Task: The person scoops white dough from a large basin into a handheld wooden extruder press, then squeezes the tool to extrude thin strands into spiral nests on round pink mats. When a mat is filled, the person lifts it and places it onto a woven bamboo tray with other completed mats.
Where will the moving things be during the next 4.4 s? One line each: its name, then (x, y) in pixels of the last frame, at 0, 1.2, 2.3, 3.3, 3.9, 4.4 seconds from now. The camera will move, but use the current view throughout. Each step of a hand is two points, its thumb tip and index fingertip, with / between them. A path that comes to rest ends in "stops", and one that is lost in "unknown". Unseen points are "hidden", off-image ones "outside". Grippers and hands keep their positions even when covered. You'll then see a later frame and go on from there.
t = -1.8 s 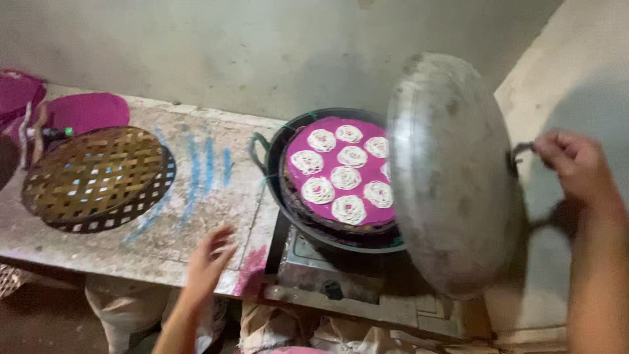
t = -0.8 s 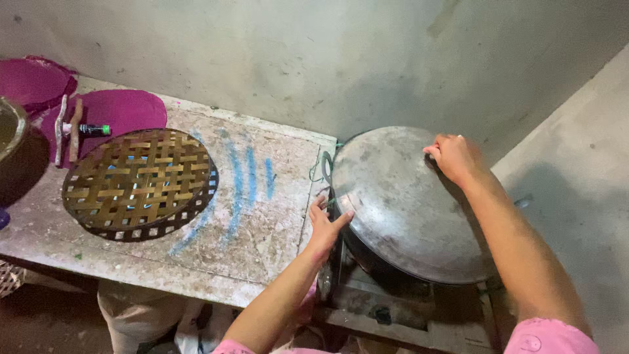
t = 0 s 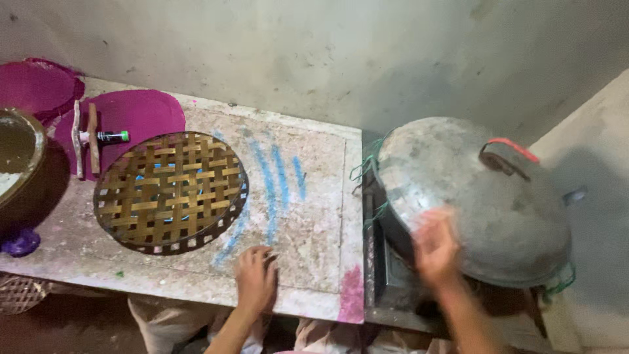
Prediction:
round pink mesh mat: (126, 124) (126, 124) (126, 124) (154, 136) (128, 95) (201, 155)
left hand: (274, 265)/(268, 250) (251, 266)/(240, 253) outside outside outside (96, 215)/(111, 208)
right hand: (419, 225)/(422, 216) (328, 296)/(336, 298) (308, 261)/(315, 260) (174, 126)/(189, 128) (145, 58)/(149, 53) (248, 145)/(255, 142)

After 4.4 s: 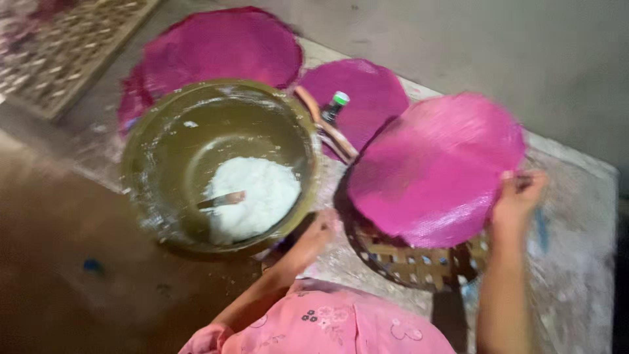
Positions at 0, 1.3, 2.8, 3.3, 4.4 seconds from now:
round pink mesh mat: (437, 172) (433, 204) stops
wooden extruder press: (325, 123) (365, 103) (427, 201) (439, 199) (239, 261)
left hand: (338, 223)/(340, 211) (348, 213)/(346, 191) (363, 142)/(380, 158) (388, 196)/(389, 194) (196, 266)/(208, 240)
right hand: (504, 176)/(517, 177) (380, 139)/(382, 139) (452, 222)/(457, 245) (456, 223)/(453, 237) (313, 270)/(328, 255)

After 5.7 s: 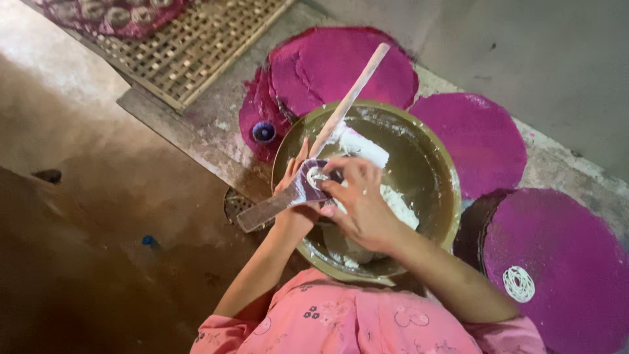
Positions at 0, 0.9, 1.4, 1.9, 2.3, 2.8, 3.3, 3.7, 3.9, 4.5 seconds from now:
wooden extruder press: (319, 167) (299, 175) (314, 170) (342, 193) (339, 184) (341, 182) (322, 140) (325, 132) (302, 117) (446, 236)
flat dough spatula: hidden hidden (400, 216) (362, 204) (360, 196) (365, 195) (358, 189) (366, 187) (352, 215) (362, 224)
left hand: (325, 183)/(315, 153) (312, 184)/(293, 156) (321, 183)/(307, 153) (359, 219)/(358, 187) (350, 208)/(351, 173) (352, 205)/(357, 165) (328, 158)/(319, 133) (327, 154)/(308, 112) (309, 136)/(290, 101) (408, 258)/(413, 231)
right hand: (320, 209)/(320, 182) (353, 212)/(356, 214) (413, 225)/(400, 218) (379, 218)/(373, 208) (383, 212)/(379, 201) (388, 212)/(385, 200) (366, 208)/(362, 187) (375, 201)/(369, 183) (375, 231)/(364, 217) (547, 242)/(606, 167)

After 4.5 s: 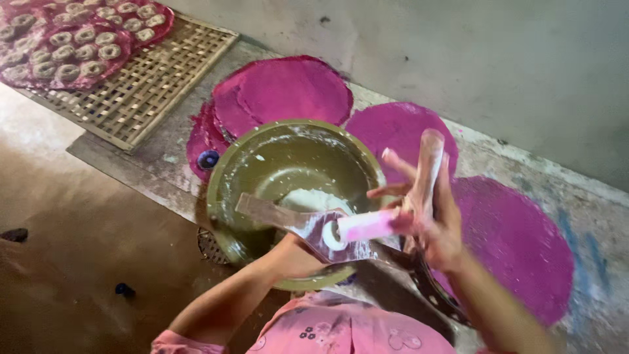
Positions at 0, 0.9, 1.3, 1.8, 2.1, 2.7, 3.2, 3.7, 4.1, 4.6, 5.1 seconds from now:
round pink mesh mat: (501, 251) (472, 247) (486, 253) (510, 250) stops
wooden extruder press: (359, 228) (587, 276) (531, 279) (505, 258) (482, 245) (494, 242) (489, 235) (496, 240) (473, 205) (470, 205) (479, 202)
flat dough spatula: (303, 233) (316, 244) stops
round woven bamboo tray: hidden (464, 252) (476, 257) (502, 255) stops
left hand: (343, 256)/(345, 230) (413, 216)/(398, 190) (412, 256)/(395, 222) (442, 179)/(464, 186) (420, 176)/(435, 188) (427, 173)/(443, 184) (433, 207)/(449, 223) (475, 210)/(468, 191) (412, 152)/(431, 161) (411, 155)/(426, 161) (450, 166)/(453, 172)
right hand: (418, 216)/(450, 145) (587, 346)/(554, 299) (566, 333)/(520, 315) (547, 279)/(522, 315) (516, 268)/(513, 308) (523, 262)/(525, 296) (524, 256)/(518, 281) (531, 262)/(509, 286) (500, 220)/(502, 254) (499, 215)/(499, 248) (510, 213)/(508, 239)

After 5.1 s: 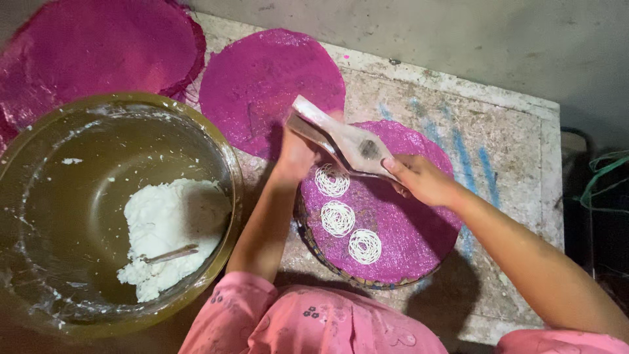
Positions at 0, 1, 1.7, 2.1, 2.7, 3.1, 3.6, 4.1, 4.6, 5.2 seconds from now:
wooden extruder press: (358, 150) (373, 134) (387, 122) (389, 123) (403, 143) (404, 131) (416, 136) (425, 136) (469, 147) (337, 276)
left hand: (324, 113)/(334, 117) (301, 73)/(321, 94) (315, 74)/(332, 89) (348, 104)/(360, 120) (359, 81)/(375, 78) (360, 70)/(361, 89) (373, 77)/(371, 93) (383, 111)/(400, 138) (450, 190)/(463, 159) (301, 272)/(313, 248)
right hand: (386, 160)/(393, 184) (397, 144)/(403, 168) (410, 133)/(419, 153) (416, 136)/(421, 159) (437, 150)/(432, 180) (432, 141)/(429, 154) (442, 145)/(442, 165) (458, 153)/(452, 179) (498, 216)/(502, 192) (435, 327)/(447, 312)

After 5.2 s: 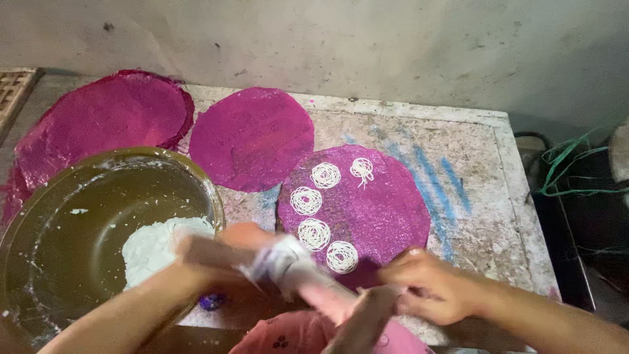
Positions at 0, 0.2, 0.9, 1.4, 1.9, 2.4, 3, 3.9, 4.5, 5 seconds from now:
wooden extruder press: (305, 275) (287, 244) (160, 241) (123, 258) (152, 247) (57, 272) (57, 280) (104, 258) (96, 251) (52, 234)
flat dough spatula: hidden hidden hidden hidden hidden (148, 287) (170, 300) outside (5, 289) (7, 298)
small incomplete dough spiral: (362, 170) (362, 170) (365, 176) (372, 262) (149, 263) hidden hidden hidden hidden hidden
left hand: (274, 277)/(286, 256) (243, 267)/(276, 254) (195, 275)/(171, 256) (158, 281)/(141, 267) (164, 262)/(141, 238) (92, 276)/(37, 265) (87, 279)/(39, 264) (115, 272)/(99, 252) (120, 260)/(99, 235) (73, 240)/(39, 223)
right hand: (395, 307)/(408, 294) (398, 228)/(408, 218) (361, 178)/(358, 174) (375, 272)/(373, 258) (195, 271)/(157, 258) (192, 275)/(191, 262) (225, 284)/(214, 277) (128, 254)/(106, 248) (113, 265)/(101, 258) (109, 268)/(63, 258)

